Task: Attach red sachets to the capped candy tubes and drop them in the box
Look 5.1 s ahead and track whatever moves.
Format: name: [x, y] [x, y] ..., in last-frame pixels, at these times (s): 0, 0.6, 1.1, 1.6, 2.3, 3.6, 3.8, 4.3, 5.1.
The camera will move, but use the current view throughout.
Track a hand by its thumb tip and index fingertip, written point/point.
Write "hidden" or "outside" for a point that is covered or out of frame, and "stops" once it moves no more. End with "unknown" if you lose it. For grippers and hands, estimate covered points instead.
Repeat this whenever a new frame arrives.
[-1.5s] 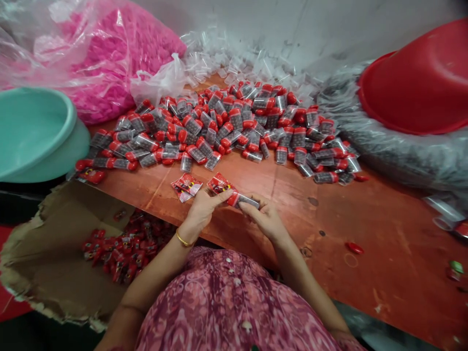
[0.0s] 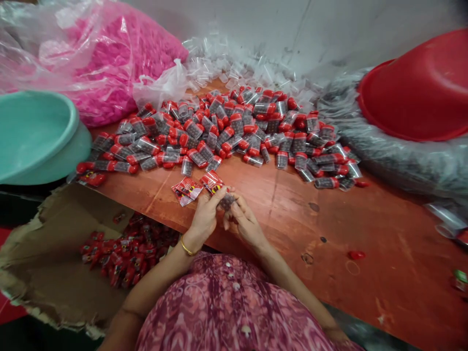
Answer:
red-capped candy tube: [225, 199] [213, 193] [199, 193] hidden hidden hidden hidden hidden hidden
red printed sachet: [212, 183] [210, 184] [195, 189] hidden hidden hidden hidden hidden hidden
red-capped candy tube: [252, 160] [252, 160] [252, 160] [231, 165] [227, 189] [241, 194] [237, 208] [229, 215] [229, 207]
red printed sachet: hidden hidden hidden hidden [189, 188] [206, 188] [210, 189] [207, 190] [209, 187]
left hand: [228, 187]/[230, 189] [225, 194]/[222, 188] [210, 194]/[216, 198] unknown
right hand: [230, 206]/[225, 200] [222, 201]/[226, 199] [208, 203]/[219, 206] [235, 167]/[229, 160] [214, 195]/[212, 190] [239, 201]/[239, 191] [238, 217]/[236, 200] [231, 221]/[227, 207] [231, 215]/[229, 200]

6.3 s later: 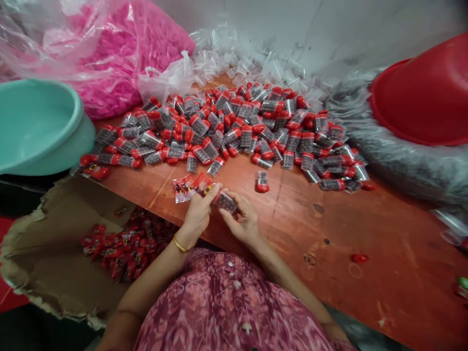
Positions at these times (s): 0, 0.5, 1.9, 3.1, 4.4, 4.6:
red-capped candy tube: [224, 201] [231, 201] [237, 196] [234, 200] [238, 202] [239, 202]
red printed sachet: [204, 185] [213, 181] [222, 176] [232, 199] [237, 200] [238, 201]
left hand: [225, 186]/[223, 188] [236, 193]/[234, 189] [233, 189]/[238, 195] [237, 206]/[238, 196] [227, 206]/[231, 193] [225, 207]/[232, 195]
right hand: [225, 210]/[226, 194] [223, 208]/[226, 193] [229, 204]/[233, 191] [240, 201]/[237, 205] [230, 208]/[229, 199] [228, 206]/[229, 203]

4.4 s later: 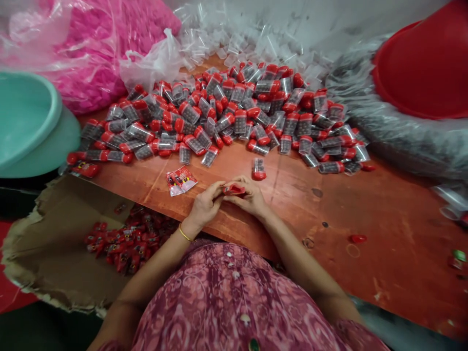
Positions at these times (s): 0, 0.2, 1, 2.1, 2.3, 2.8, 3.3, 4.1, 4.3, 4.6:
red-capped candy tube: [234, 191] [235, 192] [235, 192] [232, 188] [230, 188] [226, 190] stops
red printed sachet: [233, 189] [234, 191] [233, 191] [231, 187] [230, 187] [228, 190] [226, 188] [225, 194] stops
left hand: [223, 196]/[227, 183] [221, 197]/[227, 185] [229, 196]/[231, 189] [235, 200]/[231, 184] [237, 197]/[235, 189] [234, 196]/[232, 185] [234, 195]/[232, 184] [230, 195]/[230, 190] [228, 195]/[228, 183] [228, 195]/[228, 183]
right hand: [226, 198]/[224, 189] [223, 197]/[225, 194] [240, 195]/[231, 194] [232, 196]/[228, 193] [232, 197]/[226, 193] [238, 191]/[232, 195] [239, 191]/[233, 193] [236, 192]/[233, 191] [230, 196]/[226, 184] [227, 194]/[221, 189]

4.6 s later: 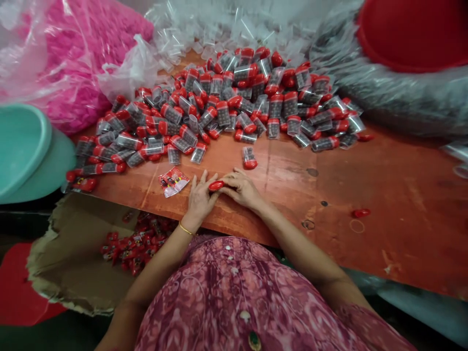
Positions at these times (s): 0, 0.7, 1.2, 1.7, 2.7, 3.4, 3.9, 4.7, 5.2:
red-capped candy tube: [216, 186] [173, 195] [160, 207] [166, 210] [174, 216] hidden hidden hidden hidden
red printed sachet: [216, 188] [171, 192] [158, 205] [165, 209] [174, 217] hidden hidden hidden hidden
red-capped candy tube: [249, 158] [249, 158] [249, 158] [249, 158] [249, 158] [247, 155] [214, 166] [219, 169] [219, 169]
red printed sachet: hidden hidden hidden hidden hidden hidden hidden [177, 171] [190, 173]
left hand: [220, 189]/[219, 178] [188, 202]/[193, 201] [162, 209]/[174, 212] [176, 215]/[189, 211] [180, 224]/[190, 222] [137, 228]/[138, 221] [179, 185]/[177, 173] [170, 181]/[162, 169] [189, 178]/[194, 186]
right hand: [218, 188]/[212, 184] [231, 179]/[229, 175] [198, 200]/[192, 191] [181, 218]/[170, 218] [173, 219]/[164, 212] [240, 161]/[238, 153] [198, 182]/[202, 178] [184, 168]/[181, 169] [196, 174]/[201, 184]

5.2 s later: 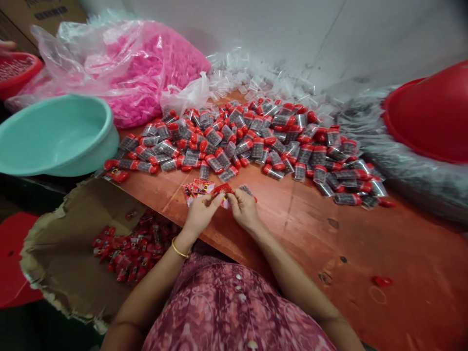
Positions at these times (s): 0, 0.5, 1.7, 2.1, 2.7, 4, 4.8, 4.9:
red-capped candy tube: [248, 193] [248, 193] [254, 223] [255, 229] [254, 221] [245, 212] [245, 204] [242, 204]
red printed sachet: [222, 191] [222, 206] [232, 203] [232, 205] [237, 209] [237, 189] stops
left hand: [222, 196]/[222, 204] [228, 202]/[223, 206] [235, 198]/[231, 206] [235, 195]/[230, 206] [243, 202]/[237, 206] [251, 205]/[250, 211] [250, 201]/[247, 207] [247, 198]/[244, 201]
right hand: [228, 194]/[228, 204] [234, 200]/[229, 209] [258, 225]/[254, 228] [260, 229]/[254, 230] [258, 222]/[251, 223] [252, 215]/[241, 220] [248, 212]/[241, 217] [249, 214]/[239, 215]

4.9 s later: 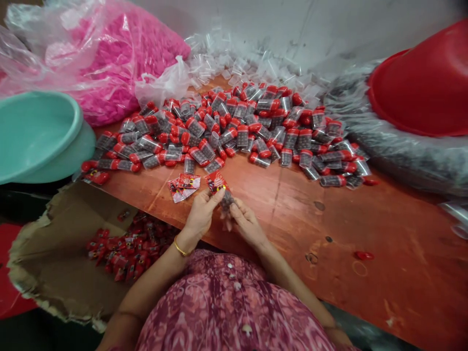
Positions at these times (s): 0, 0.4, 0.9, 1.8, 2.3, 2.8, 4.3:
red-capped candy tube: [224, 197] [203, 193] hidden hidden hidden hidden hidden
red printed sachet: [217, 183] [201, 190] hidden hidden hidden hidden hidden
red-capped candy tube: hidden hidden [253, 168] [244, 192] stops
red printed sachet: hidden hidden hidden [194, 192] [197, 190] [194, 188] [205, 184]
left hand: [228, 190]/[227, 194] [213, 199]/[213, 199] unknown
right hand: [231, 206]/[223, 208] [214, 202]/[219, 211] [251, 165]/[249, 153] [203, 191]/[205, 188] [202, 190]/[204, 189] [200, 187]/[203, 187] [212, 184]/[208, 187]

